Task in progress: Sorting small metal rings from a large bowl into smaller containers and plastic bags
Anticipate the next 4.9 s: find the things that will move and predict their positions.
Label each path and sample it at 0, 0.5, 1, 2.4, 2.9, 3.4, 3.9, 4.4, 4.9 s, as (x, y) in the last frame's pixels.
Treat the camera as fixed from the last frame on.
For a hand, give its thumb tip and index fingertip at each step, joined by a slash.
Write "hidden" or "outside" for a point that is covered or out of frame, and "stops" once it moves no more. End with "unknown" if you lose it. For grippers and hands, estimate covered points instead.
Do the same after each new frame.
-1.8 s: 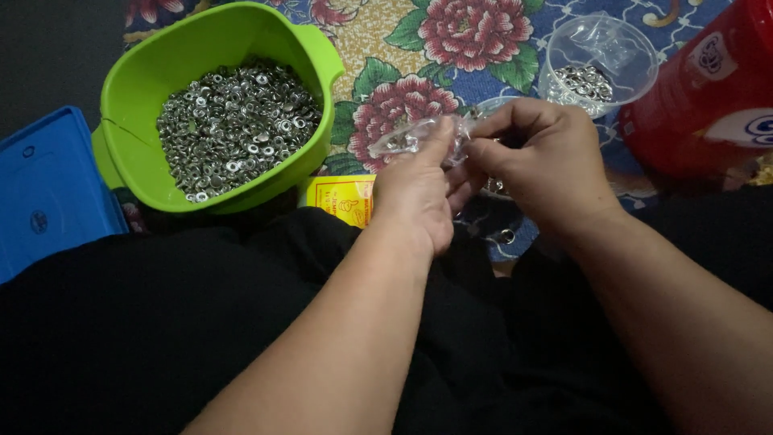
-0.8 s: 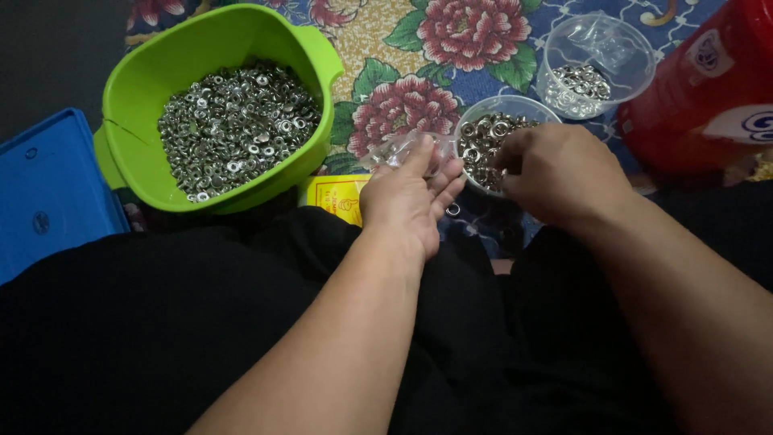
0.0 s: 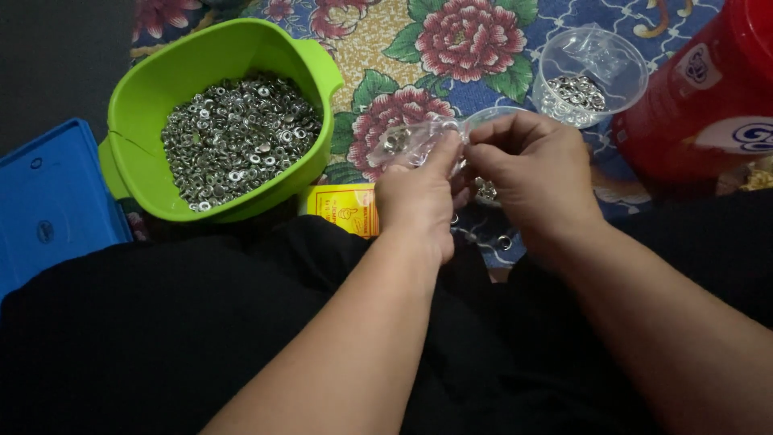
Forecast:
small clear zip bag of metal rings: (417, 143) (418, 145) (424, 142) (408, 151) (414, 146) (421, 140) (448, 142) (428, 155) (420, 163)
left hand: (451, 137)/(442, 142) (436, 136)/(438, 143) (447, 130)/(447, 132) (423, 149)/(416, 162) (438, 150)/(425, 155) (439, 137)/(431, 152) (475, 151)/(465, 154) (456, 153)/(449, 154) (438, 156)/(433, 165)
right hand: (473, 151)/(473, 145) (469, 149)/(468, 140) (465, 144)/(468, 141) (477, 190)/(479, 184) (483, 179)/(485, 177) (463, 165)/(463, 166) (463, 154)/(480, 142) (448, 152)/(454, 152) (443, 173)/(441, 170)

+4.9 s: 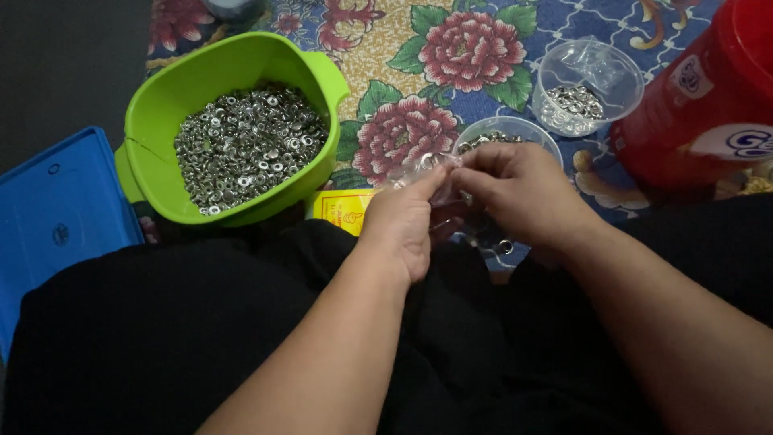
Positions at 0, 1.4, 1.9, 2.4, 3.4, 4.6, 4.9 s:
small clear zip bag of metal rings: (429, 172) (481, 157) (444, 185) (441, 175) (435, 185) stops
left hand: (447, 165)/(442, 174) (459, 176)/(461, 157) (458, 165)/(442, 146) (457, 188)/(442, 182) (444, 184)/(442, 176) (447, 191)/(436, 192) (434, 189)/(435, 188)
right hand: (451, 182)/(450, 179) (496, 138)/(507, 127) (464, 169)/(457, 176) (497, 193)/(494, 184) (440, 178)/(441, 177) (484, 188)/(482, 176) (449, 191)/(450, 179)

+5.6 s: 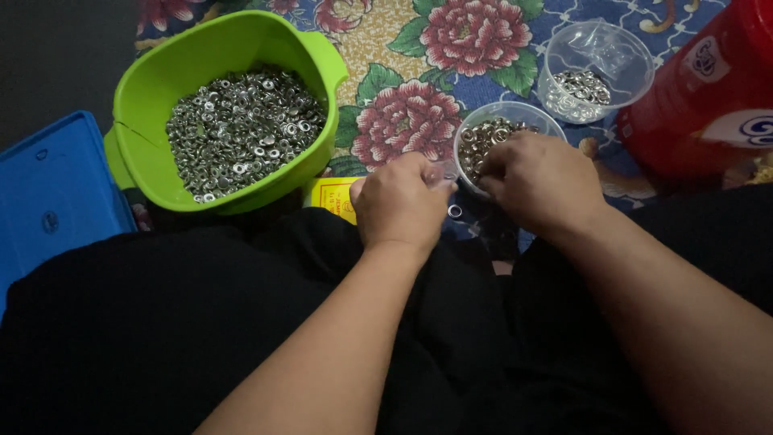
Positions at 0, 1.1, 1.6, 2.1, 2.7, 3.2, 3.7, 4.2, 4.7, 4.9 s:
right hand: (487, 183)/(486, 175) (444, 176)/(439, 164) (485, 179)/(485, 169) (456, 179)/(454, 165) (496, 185)/(495, 172) (489, 187)/(490, 178) (492, 163)/(493, 157) (490, 170)/(486, 159) (494, 165)/(488, 162) (453, 173)/(443, 152)

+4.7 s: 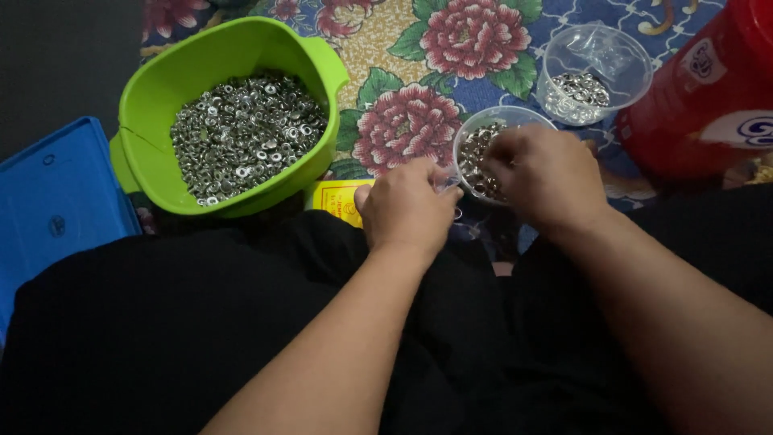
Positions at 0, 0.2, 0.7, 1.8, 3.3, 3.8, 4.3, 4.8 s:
left hand: (456, 191)/(445, 182) (442, 191)/(447, 182) (437, 179)/(447, 176) (442, 178)/(455, 174) (446, 189)/(441, 186) (441, 189)/(444, 169) (436, 182)/(442, 161) (445, 187)/(442, 168)
right hand: (497, 167)/(491, 164) (456, 175)/(446, 154) (448, 177)/(450, 175) (451, 180)/(448, 177) (485, 183)/(480, 177) (467, 171)/(456, 153) (462, 176)/(444, 164) (492, 184)/(490, 175)

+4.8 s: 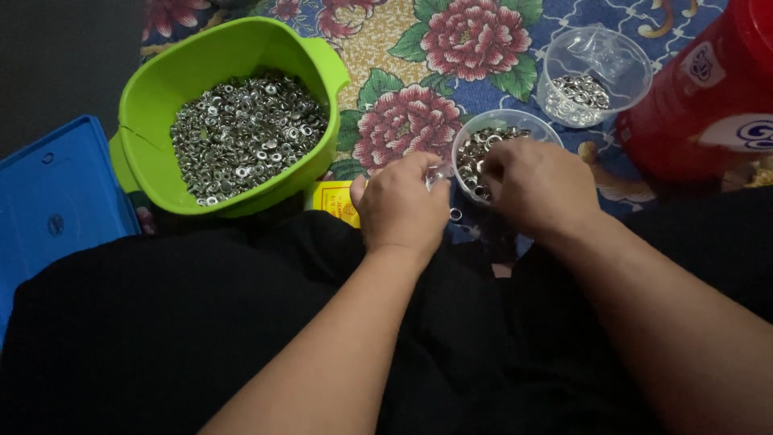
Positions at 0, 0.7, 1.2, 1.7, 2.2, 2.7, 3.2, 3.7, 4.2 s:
right hand: (491, 183)/(489, 174) (440, 183)/(432, 167) (493, 175)/(486, 158) (506, 161)/(497, 150) (437, 177)/(433, 159) (488, 175)/(487, 158) (499, 181)/(491, 168) (444, 177)/(442, 160) (443, 177)/(441, 172)

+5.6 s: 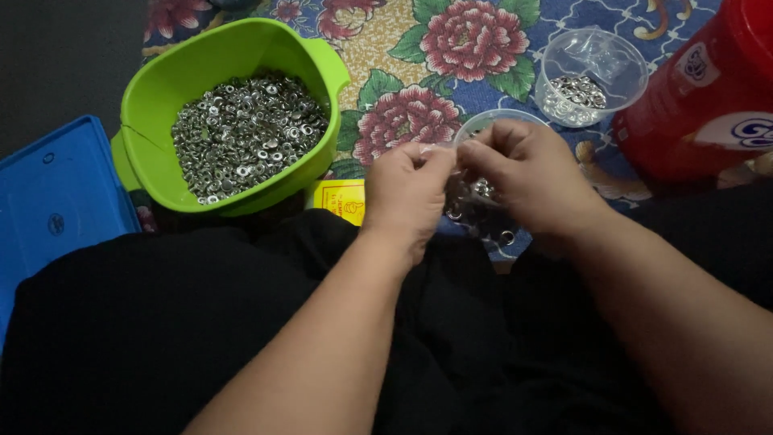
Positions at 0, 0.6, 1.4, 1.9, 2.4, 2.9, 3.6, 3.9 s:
small clear zip bag of metal rings: (454, 179) (449, 174) (475, 164) (473, 159) (414, 115) (377, 133) stops
left hand: (453, 157)/(455, 157) (433, 144)/(434, 149) (466, 129)/(462, 145) (470, 128)/(464, 143) (420, 140)/(421, 134) (375, 166)/(357, 150) (424, 193)/(419, 168) (433, 196)/(430, 173)
right hand: (456, 150)/(460, 161) (474, 137)/(470, 143) (483, 130)/(488, 136) (487, 123)/(489, 131) (523, 97)/(513, 99) (503, 127)/(497, 113) (499, 130)/(492, 120) (493, 126)/(484, 119)

